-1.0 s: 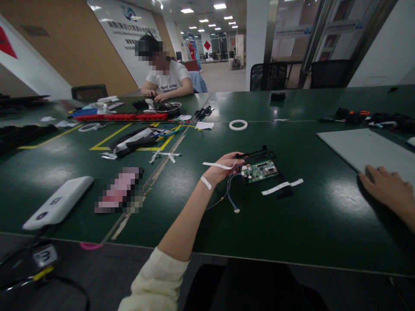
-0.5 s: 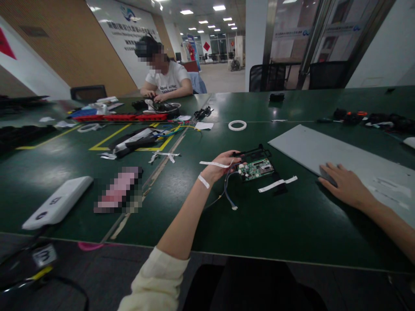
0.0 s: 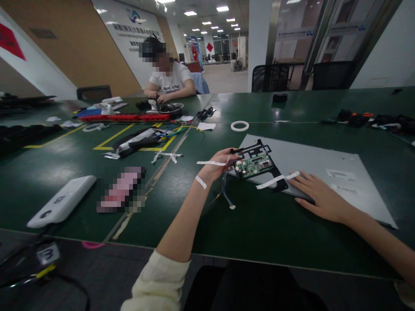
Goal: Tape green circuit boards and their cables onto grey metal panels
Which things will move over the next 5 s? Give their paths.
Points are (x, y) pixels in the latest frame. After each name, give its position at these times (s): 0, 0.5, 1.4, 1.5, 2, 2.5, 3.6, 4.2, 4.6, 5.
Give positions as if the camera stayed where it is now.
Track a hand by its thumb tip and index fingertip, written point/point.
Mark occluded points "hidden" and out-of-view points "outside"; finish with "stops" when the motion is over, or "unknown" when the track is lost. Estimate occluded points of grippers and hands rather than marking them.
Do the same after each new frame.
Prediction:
grey metal panel: (308, 175) (278, 184) (276, 184) (276, 184) (276, 184) (278, 185) (271, 185) stops
green circuit board in black bracket with cables: (254, 164) (253, 170) (264, 177) (267, 176) (268, 177) (268, 177) (263, 178) stops
white tape strip: (278, 179) (274, 188) (284, 193) (287, 192) (289, 194) (288, 194) (281, 195) (283, 199) (286, 202) (286, 192)
white tape strip: (215, 163) (216, 164) (230, 173) (232, 175) (237, 186) (237, 186) (231, 183) stops
white tape strip: (201, 182) (203, 183) (215, 186) (217, 187) (219, 189) (220, 190) (214, 187) stops
left hand: (241, 158)/(243, 151) (242, 159)/(241, 154) (252, 164)/(250, 159) (254, 165)/(251, 158) (257, 188)/(259, 159) (259, 189)/(258, 158) (253, 189)/(252, 159) stops
right hand: (299, 202)/(289, 181) (291, 226)/(275, 209) (279, 174)/(279, 158) (281, 173)/(281, 157) (284, 172)/(282, 163) (308, 170)/(310, 162) (293, 190)/(299, 196) (288, 197)/(289, 199) (291, 203)/(290, 201) (293, 198)/(292, 200)

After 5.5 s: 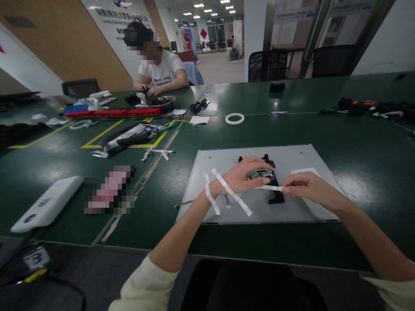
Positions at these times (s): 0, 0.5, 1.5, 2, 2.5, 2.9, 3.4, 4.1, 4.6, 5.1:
white tape strip: (278, 188) (280, 183) (284, 172) (278, 185) (278, 189) stops
white tape strip: (231, 192) (235, 185) (221, 182) (243, 198) (254, 205) (254, 205) (260, 212) (252, 206) (244, 199) (245, 198)
white tape strip: (211, 195) (213, 194) (204, 186) (219, 202) (230, 212) (230, 212) (234, 216) (229, 210) (218, 201) (220, 202)
left hand: (268, 182)/(276, 171) (256, 169)/(259, 166) (249, 186)/(250, 150) (273, 187)/(271, 194) (273, 190)/(268, 199) (270, 189)/(266, 197) (271, 191)/(265, 195) (267, 194)/(257, 196) (258, 198)/(250, 201) (259, 194)/(259, 202)
right hand: (284, 192)/(281, 194) (286, 186)/(284, 188) (291, 177)/(288, 176) (284, 185)/(281, 188) (285, 189)/(285, 192) (286, 188)/(285, 191) (285, 188)/(285, 191) (296, 190)/(294, 190) stops

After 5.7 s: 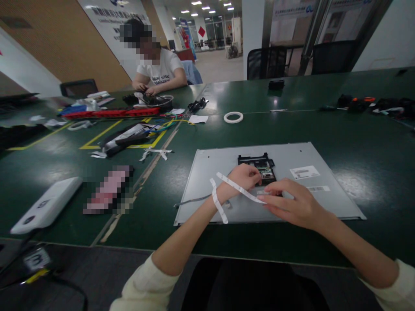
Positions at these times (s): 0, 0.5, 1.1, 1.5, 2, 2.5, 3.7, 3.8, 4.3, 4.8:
white tape strip: (241, 189) (261, 165) (263, 156) (264, 160) (266, 161) (265, 161) (262, 159) (259, 162) stops
white tape strip: (217, 201) (215, 198) (220, 193) (226, 192) (226, 190) (227, 191) (223, 192) (223, 192) (212, 190) (241, 169)
left hand: (259, 178)/(260, 186) (253, 171)/(256, 178) (247, 159)/(252, 151) (258, 163)/(261, 151) (263, 166)/(262, 159) (261, 164)/(262, 159) (249, 152)/(247, 142) (244, 149)/(243, 143) (236, 148)/(236, 145) (238, 154)/(240, 154)
right hand: (272, 204)/(261, 199) (292, 184)/(285, 182) (286, 166)/(280, 164) (285, 168)/(278, 167) (285, 170)/(279, 170) (284, 177)/(277, 176) (284, 176)/(275, 169) (274, 180)/(266, 174) (230, 211)/(219, 207) (255, 177)/(248, 176)

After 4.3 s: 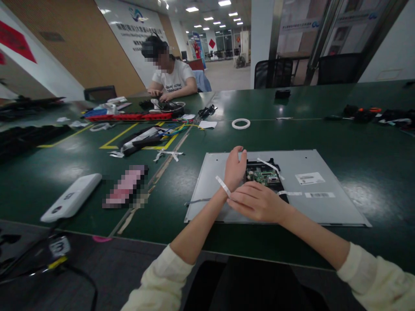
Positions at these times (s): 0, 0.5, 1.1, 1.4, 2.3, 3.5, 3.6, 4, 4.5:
white tape strip: (224, 187) (251, 169) (263, 159) (251, 161) (236, 176) (236, 180) stops
left hand: (245, 151)/(245, 149) (247, 157)/(249, 157) (229, 188)/(238, 174) (228, 186)/(235, 188) (237, 168)/(243, 167) (231, 168)/(226, 150) (230, 167)/(222, 149) (223, 161)/(215, 145) (221, 161)/(214, 144)
right hand: (239, 207)/(229, 203) (264, 177)/(257, 175) (271, 167)/(264, 162) (261, 170)/(253, 165) (242, 187)/(237, 186) (234, 213)/(235, 199) (235, 215)/(235, 201) (238, 227)/(231, 207) (237, 226)/(228, 207)

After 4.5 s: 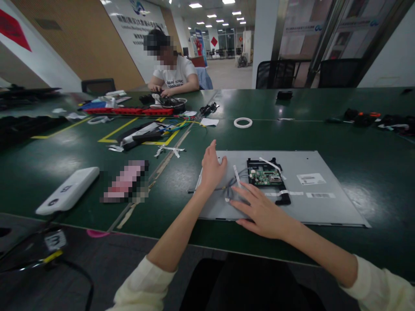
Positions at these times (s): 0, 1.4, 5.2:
grey metal panel: (270, 187) (360, 175) (402, 151)
green circuit board in black bracket with cables: (265, 177) (349, 162) hidden
white tape strip: (285, 193) (364, 183) hidden
white tape strip: (237, 177) (316, 149) hidden
left hand: (225, 158)/(218, 141) (223, 161)/(217, 147) (227, 163)/(225, 150)
right hand: (240, 222)/(231, 203) (308, 157)/(314, 151) unknown

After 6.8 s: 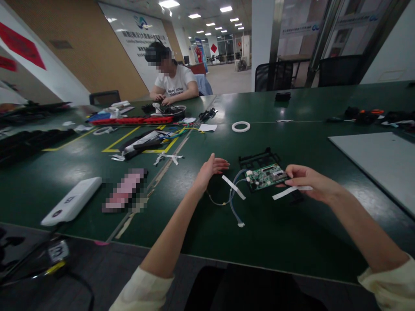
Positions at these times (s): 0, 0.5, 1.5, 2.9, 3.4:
green circuit board in black bracket with cables: (266, 175) (248, 188) (243, 185) (247, 192) (252, 188)
white tape strip: (291, 190) (274, 203) (269, 197) (268, 205) (273, 203)
white tape strip: (233, 187) (221, 202) (219, 199) (220, 202) (223, 205)
left hand: (215, 154)/(227, 162) (234, 175)/(238, 176) (232, 174)/(237, 175) (234, 178)/(238, 178) (225, 173)/(225, 173)
right hand: (288, 185)/(292, 179) (273, 196)/(275, 190) unknown

